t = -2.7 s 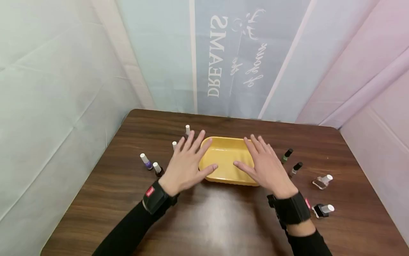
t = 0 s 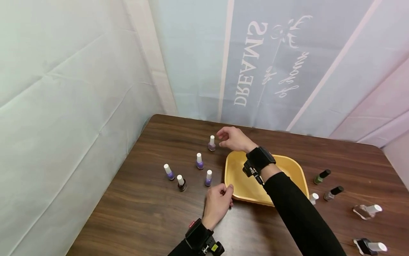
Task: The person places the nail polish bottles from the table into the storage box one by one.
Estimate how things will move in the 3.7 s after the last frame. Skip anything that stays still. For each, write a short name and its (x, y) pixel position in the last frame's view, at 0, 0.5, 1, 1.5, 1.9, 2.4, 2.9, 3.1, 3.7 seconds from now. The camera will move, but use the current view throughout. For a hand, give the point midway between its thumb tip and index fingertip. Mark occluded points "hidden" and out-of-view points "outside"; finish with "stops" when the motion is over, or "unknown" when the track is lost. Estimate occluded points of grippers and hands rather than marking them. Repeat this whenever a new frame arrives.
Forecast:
right hand: (222, 141) (214, 139) (213, 140) (213, 139) (213, 141) (214, 142) stops

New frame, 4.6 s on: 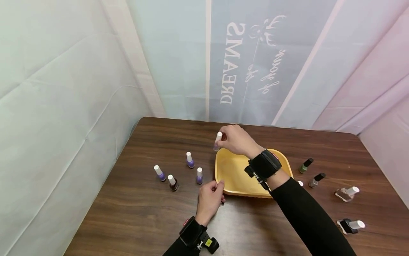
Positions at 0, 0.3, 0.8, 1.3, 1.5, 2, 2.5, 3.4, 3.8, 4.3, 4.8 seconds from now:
pale mauve nail polish bottle with white cap: (218, 142) (224, 144) (229, 149) (228, 152) (226, 154) (225, 156) (224, 158) stops
right hand: (222, 143) (227, 148) (231, 154) (229, 157) (229, 158) (228, 160) stops

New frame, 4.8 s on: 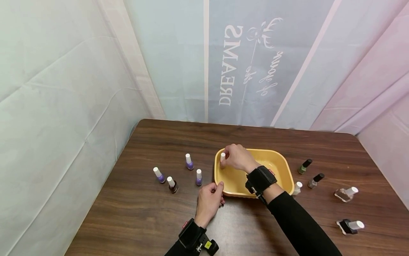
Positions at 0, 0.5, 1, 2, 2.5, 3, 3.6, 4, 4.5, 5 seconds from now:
left hand: (225, 191) (225, 191) (226, 192) (222, 194) (214, 189) unknown
right hand: (226, 164) (233, 161) (258, 157) (294, 186) stops

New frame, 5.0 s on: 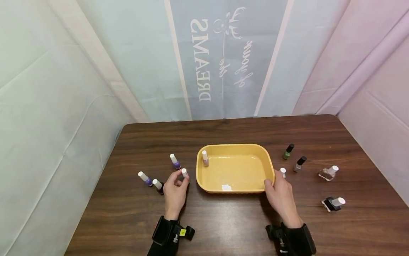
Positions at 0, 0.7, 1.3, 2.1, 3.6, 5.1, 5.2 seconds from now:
purple nail polish bottle with white cap: (185, 176) (184, 174) (190, 166) (221, 157) stops
left hand: (188, 175) (187, 172) (194, 165) (225, 157) (228, 154) stops

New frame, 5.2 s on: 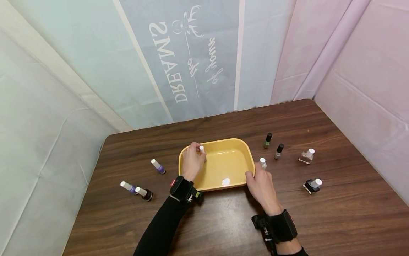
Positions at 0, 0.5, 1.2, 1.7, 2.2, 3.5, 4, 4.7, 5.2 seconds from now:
left hand: (205, 151) (205, 150) (205, 150) (205, 149) (203, 147) (154, 161) (129, 186) (140, 190) (144, 189)

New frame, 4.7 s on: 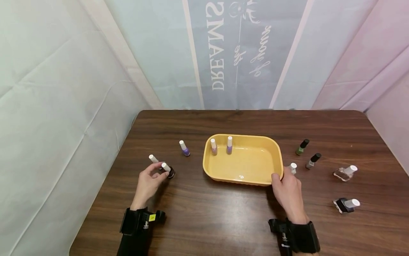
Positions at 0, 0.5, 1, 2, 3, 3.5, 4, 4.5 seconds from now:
dark nail polish bottle with white cap: (168, 170) (168, 170) (168, 171) (167, 170) (175, 167) (181, 164) (193, 161) (208, 159)
left hand: (168, 169) (172, 170) (171, 170) (171, 169) (180, 168) (187, 165) (200, 163) (214, 163)

